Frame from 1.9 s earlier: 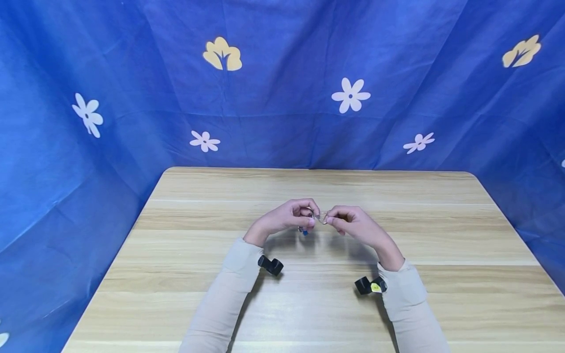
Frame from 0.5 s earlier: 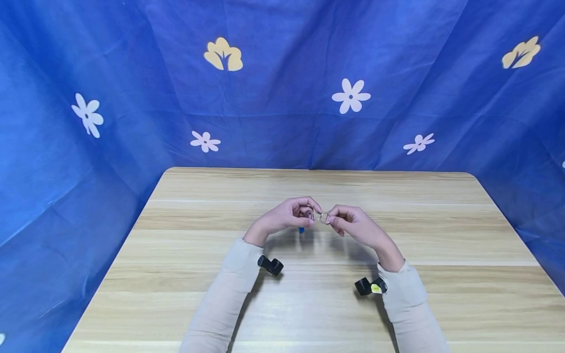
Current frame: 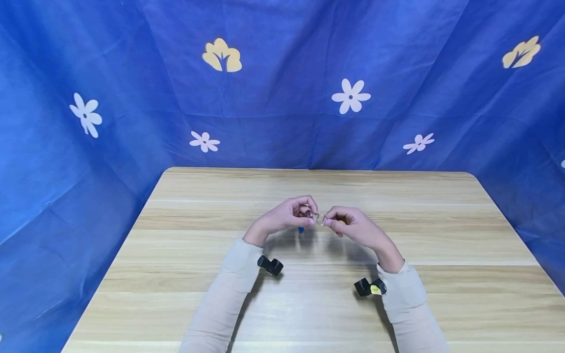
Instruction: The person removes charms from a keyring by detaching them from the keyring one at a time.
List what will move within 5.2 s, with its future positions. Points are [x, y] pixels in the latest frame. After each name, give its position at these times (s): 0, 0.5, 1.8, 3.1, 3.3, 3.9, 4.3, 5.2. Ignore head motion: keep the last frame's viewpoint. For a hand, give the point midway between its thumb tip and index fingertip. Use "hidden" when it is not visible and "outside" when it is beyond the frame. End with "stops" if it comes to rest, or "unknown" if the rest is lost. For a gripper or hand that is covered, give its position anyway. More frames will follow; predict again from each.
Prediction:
yellow and green charm: hidden [339, 233] [338, 233] [325, 231] [325, 231] [333, 228] [343, 226] [347, 224]
right hand: [311, 225] [311, 225] [312, 224] [311, 224] [311, 226] [323, 218] [335, 217] [338, 212]

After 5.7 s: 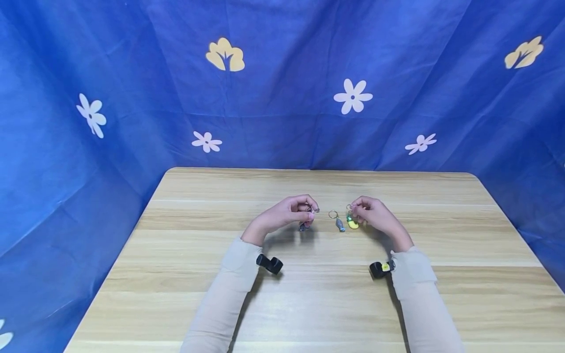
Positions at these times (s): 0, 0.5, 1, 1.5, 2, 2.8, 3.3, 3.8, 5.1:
blue figure charm: [303, 227] [302, 226] [316, 222] [322, 219] [325, 216] [330, 214] [338, 210] stops
right hand: [338, 210] [341, 204] [334, 205] [318, 210] [309, 217] [316, 214] [325, 212] [318, 217] [315, 218]

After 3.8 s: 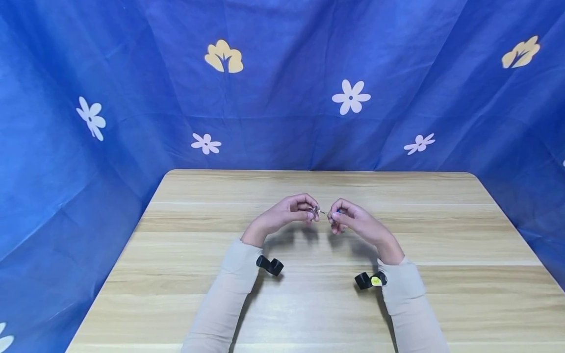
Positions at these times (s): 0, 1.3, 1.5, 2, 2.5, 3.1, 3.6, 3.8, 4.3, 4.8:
right hand: [317, 217] [314, 218] [315, 216] [315, 216] [315, 217] [314, 223] [309, 227] stops

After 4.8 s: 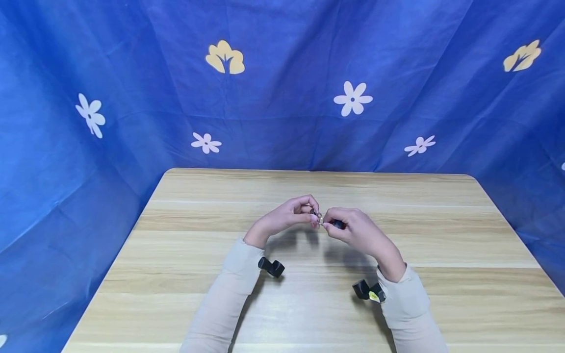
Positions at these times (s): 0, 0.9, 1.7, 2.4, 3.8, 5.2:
blue figure charm: [338, 225] [339, 223] [341, 222] [345, 221] [348, 217] [343, 223]

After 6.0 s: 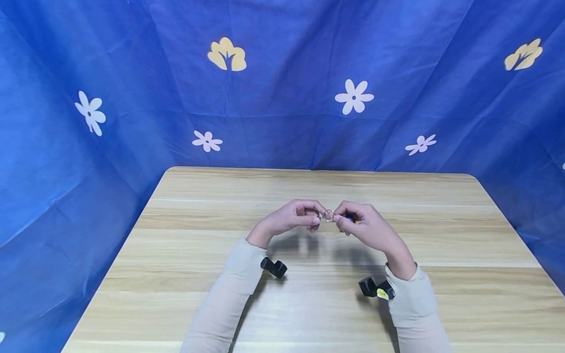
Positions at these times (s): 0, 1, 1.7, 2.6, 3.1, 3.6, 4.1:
metal keyring with key: [320, 217] [319, 220] [319, 219] [311, 215] [304, 222] stops
blue figure charm: [350, 217] [347, 218] [344, 218] [340, 228] [328, 237] [326, 231] [320, 229]
left hand: [310, 221] [304, 223] [307, 220] [300, 213] [289, 218] [286, 219] [285, 220]
right hand: [320, 222] [317, 224] [316, 224] [325, 224] [314, 227] [308, 221] [303, 218]

